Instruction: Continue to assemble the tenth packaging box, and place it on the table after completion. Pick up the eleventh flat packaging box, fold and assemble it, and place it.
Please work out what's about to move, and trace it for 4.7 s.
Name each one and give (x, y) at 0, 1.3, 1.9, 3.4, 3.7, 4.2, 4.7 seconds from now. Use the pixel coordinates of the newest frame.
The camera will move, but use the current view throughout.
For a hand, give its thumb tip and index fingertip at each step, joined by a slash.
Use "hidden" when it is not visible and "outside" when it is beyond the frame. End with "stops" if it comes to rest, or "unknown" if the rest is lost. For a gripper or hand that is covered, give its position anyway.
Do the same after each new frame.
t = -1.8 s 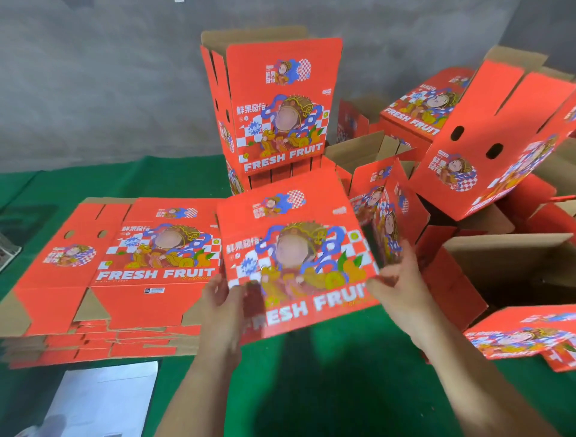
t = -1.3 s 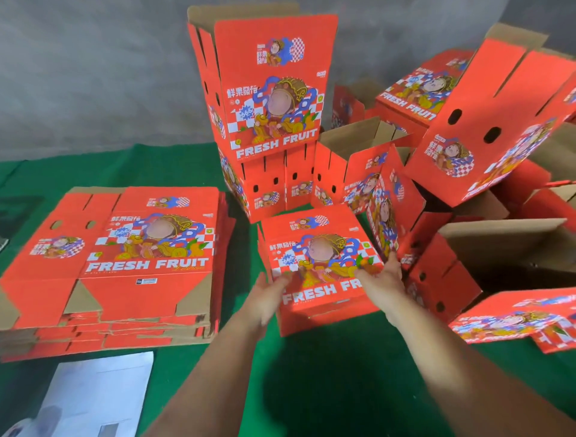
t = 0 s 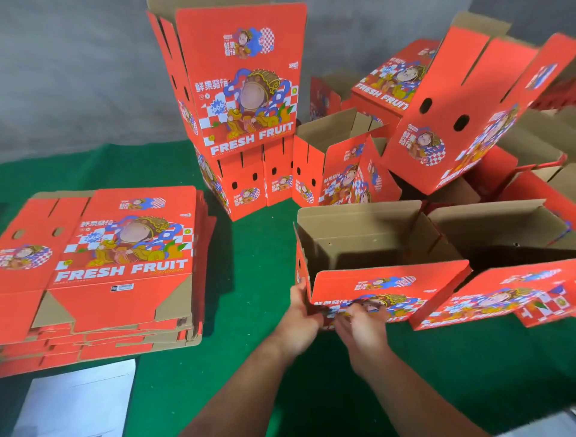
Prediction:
red fresh fruit cardboard box: (373, 268) (334, 246) (384, 107) (372, 85) stops
red fresh fruit cardboard box: (90, 257) (90, 257) (90, 257) (83, 257) (149, 268) (273, 262) (294, 279)
left hand: (326, 322)/(317, 288) (288, 236)/(270, 220) (349, 120)/(355, 128) (193, 304)/(186, 277) (243, 332)/(249, 313) (186, 298)/(181, 299) (196, 309)/(204, 287)
right hand: (350, 307)/(366, 298) (362, 269)/(396, 236) (347, 134)/(396, 125) (227, 279)/(226, 258) (238, 276)/(244, 274) (353, 266)/(348, 256) (356, 259)/(356, 266)

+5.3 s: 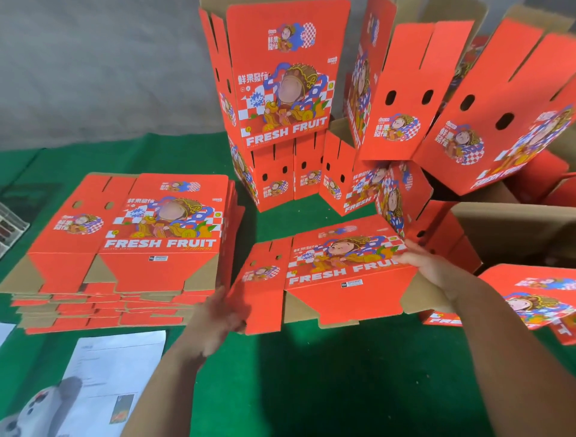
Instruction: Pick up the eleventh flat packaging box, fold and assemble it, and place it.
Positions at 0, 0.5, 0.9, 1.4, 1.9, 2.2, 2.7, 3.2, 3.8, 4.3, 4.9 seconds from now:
red fresh fruit cardboard box: (328, 272) (335, 274) (334, 274) (322, 252) (304, 240) (311, 239) (322, 241) (316, 240) (318, 238) (315, 235) (311, 240)
left hand: (251, 319)/(242, 298) (278, 353)/(265, 300) (241, 279)/(249, 284) (204, 237)/(222, 241) (187, 232)/(194, 230) (196, 235)/(207, 218) (268, 248)/(241, 217) (269, 251)/(236, 220) (259, 255)/(267, 227) (293, 223)/(275, 184) (270, 211)/(271, 217)
right hand: (390, 257)/(397, 240) (399, 262)/(402, 236) (400, 253)/(394, 253) (402, 238)/(397, 219) (375, 241)/(365, 224) (370, 239)/(364, 236) (365, 237)/(402, 206) (317, 244)/(333, 202) (314, 242)/(344, 193) (328, 240)/(382, 194) (371, 209)/(370, 212)

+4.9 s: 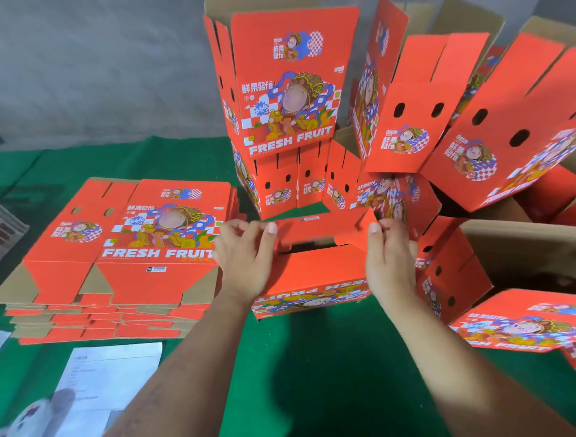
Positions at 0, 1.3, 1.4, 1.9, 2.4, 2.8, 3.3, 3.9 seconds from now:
red fresh fruit cardboard box: (313, 261) (316, 244) (313, 233) (341, 265) (330, 236) (289, 183) (290, 169) (298, 194)
left hand: (271, 227)/(272, 231) (281, 280)/(264, 256) (278, 292)/(261, 258) (293, 290)/(275, 262) (282, 248)/(279, 233) (256, 225)/(250, 211) (280, 214)/(266, 200) (219, 288)/(205, 260)
right hand: (377, 227)/(375, 229) (385, 260)/(392, 247) (380, 275)/(383, 250) (326, 288)/(383, 248) (369, 265)/(382, 252) (323, 214)/(344, 197) (297, 209)/(313, 193) (262, 270)/(260, 258)

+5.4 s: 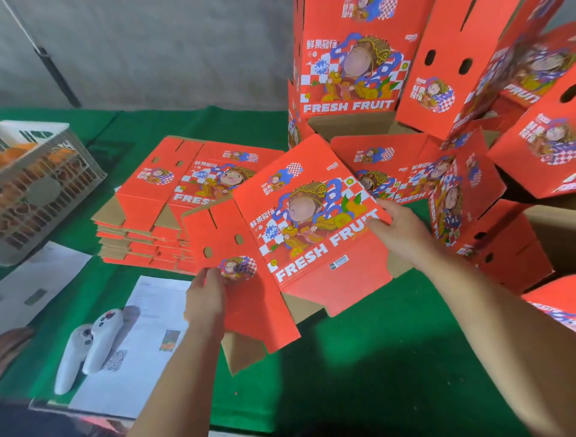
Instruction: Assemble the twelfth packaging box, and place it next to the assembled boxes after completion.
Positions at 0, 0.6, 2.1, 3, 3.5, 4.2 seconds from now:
red fresh fruit cardboard box: (284, 248) (275, 243) (352, 227) (352, 238) (348, 231) (376, 237)
left hand: (211, 274)/(221, 279) (201, 274)/(206, 286) (286, 221)/(270, 219) (323, 186)/(317, 180) (313, 159)/(314, 166) (339, 237)/(276, 208)
right hand: (368, 220)/(366, 206) (358, 221)/(365, 204) (450, 215)/(437, 227) (415, 214)/(466, 182) (365, 216)/(375, 196) (392, 174)/(400, 160)

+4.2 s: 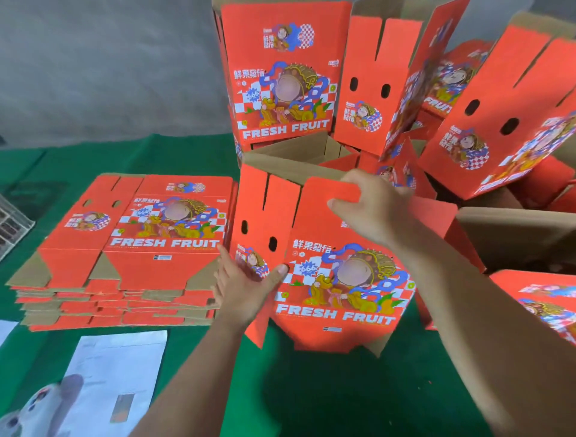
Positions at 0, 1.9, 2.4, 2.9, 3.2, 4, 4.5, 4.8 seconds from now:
red fresh fruit cardboard box: (328, 257) hidden (324, 273) (297, 266) (293, 261) (295, 257) stops

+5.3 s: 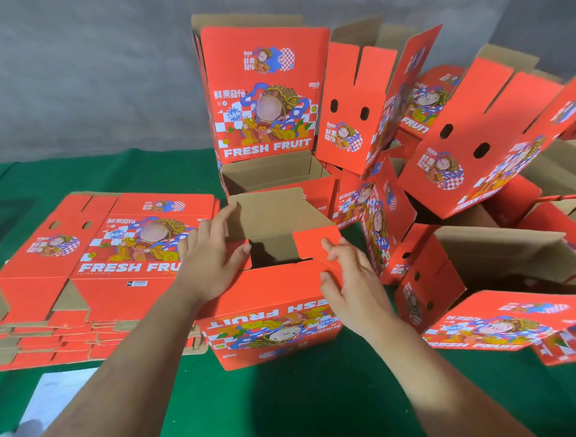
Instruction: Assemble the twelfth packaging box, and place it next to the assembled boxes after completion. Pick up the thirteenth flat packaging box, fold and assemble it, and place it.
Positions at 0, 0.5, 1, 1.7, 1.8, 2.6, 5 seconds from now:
red fresh fruit cardboard box: (272, 284) (278, 296) (275, 305) (283, 121) (282, 123) (274, 105) (281, 138)
red fresh fruit cardboard box: (104, 255) (104, 255) (104, 255) (104, 255) (104, 255) (104, 255) (177, 331)
left hand: (247, 242)/(231, 205) (262, 259)/(239, 233) (201, 241)/(221, 266) (203, 189)/(150, 106) (224, 177)/(187, 137) (237, 170)/(211, 166) unknown
right hand: (326, 276)/(327, 264) (295, 255)/(315, 219) (316, 224)/(324, 220) (374, 173)/(398, 150) (358, 162)/(387, 133) (291, 178)/(300, 145) (274, 274)/(281, 290)

